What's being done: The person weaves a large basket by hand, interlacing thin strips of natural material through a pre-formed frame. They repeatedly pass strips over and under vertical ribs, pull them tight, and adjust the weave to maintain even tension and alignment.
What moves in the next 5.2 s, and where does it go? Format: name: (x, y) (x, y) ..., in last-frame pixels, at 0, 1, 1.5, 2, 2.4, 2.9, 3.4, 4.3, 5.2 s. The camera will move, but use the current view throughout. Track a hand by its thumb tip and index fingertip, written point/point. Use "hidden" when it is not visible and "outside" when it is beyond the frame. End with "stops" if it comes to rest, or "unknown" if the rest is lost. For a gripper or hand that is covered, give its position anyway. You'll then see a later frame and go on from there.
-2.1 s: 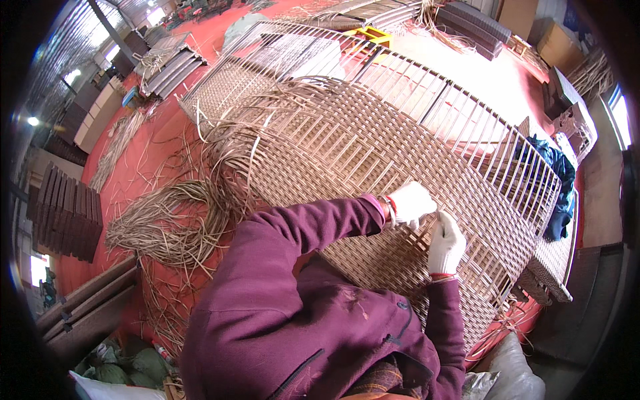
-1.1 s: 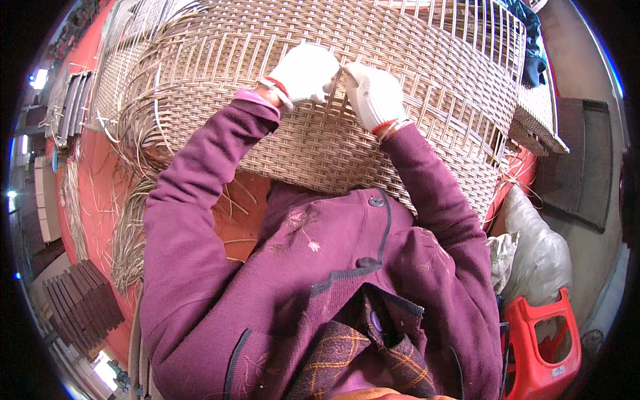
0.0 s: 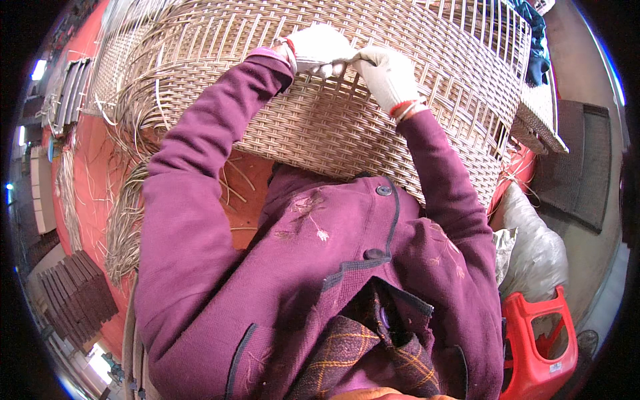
thin tan wicker strip: (350, 60) (330, 37) (302, 34) (275, 35) (269, 36) (234, 32) (237, 49) (221, 44) (205, 41)
left hand: (358, 54)/(349, 66) (316, 48)/(309, 50) (290, 46)/(297, 37) (271, 33)/(265, 44) (271, 32)/(273, 33) (229, 26)/(234, 34) (244, 30)/(249, 23) (225, 27)/(221, 35) (200, 37)/(202, 33)
right hand: (356, 62)/(352, 58) (335, 36)/(331, 30) (306, 39)/(305, 37) (281, 32)/(277, 30) (273, 38)/(271, 37) (245, 34)/(243, 31) (245, 44)/(246, 47) (226, 43)/(230, 45) (208, 49)/(214, 47)

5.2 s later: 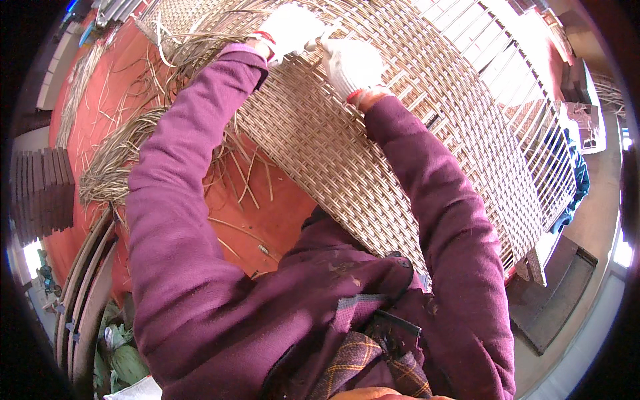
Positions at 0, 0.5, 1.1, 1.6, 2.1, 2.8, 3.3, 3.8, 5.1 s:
thin tan wicker strip: (320, 42) (307, 38) (332, 76) (392, 142) (452, 190) (485, 248) (515, 285) (517, 292) (495, 286)
left hand: (318, 34)/(320, 30) (280, 18)/(273, 22) (297, 56)/(307, 51) (278, 7)/(275, 14) (272, 8)/(271, 20) (261, 13)/(255, 15) (264, 12)/(256, 16) (266, 14)/(258, 15) (497, 258)/(495, 251)
right hand: (322, 55)/(326, 55) (334, 40)/(331, 37) (362, 107)/(358, 94) (461, 227)/(483, 218) (498, 282)/(505, 278) (498, 271)/(500, 268) (541, 314)/(541, 312) (549, 331)/(545, 332) (504, 317)/(513, 313)

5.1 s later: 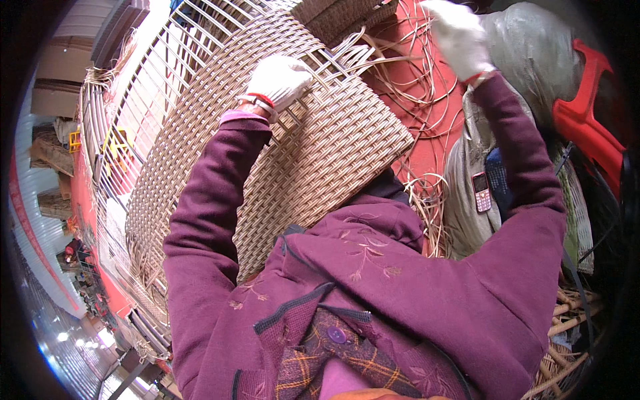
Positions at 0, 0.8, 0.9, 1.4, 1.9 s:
thin tan wicker strip: (365, 62) (333, 76) stops
left hand: (309, 77)/(306, 78) (310, 76)/(322, 87) (314, 84)/(322, 95) (314, 92)/(317, 91) (321, 89)/(322, 99)
right hand: (438, 25)/(428, 8) (343, 78)/(344, 70) (340, 79)/(343, 68) (345, 69)/(350, 65) (341, 71)/(344, 64)

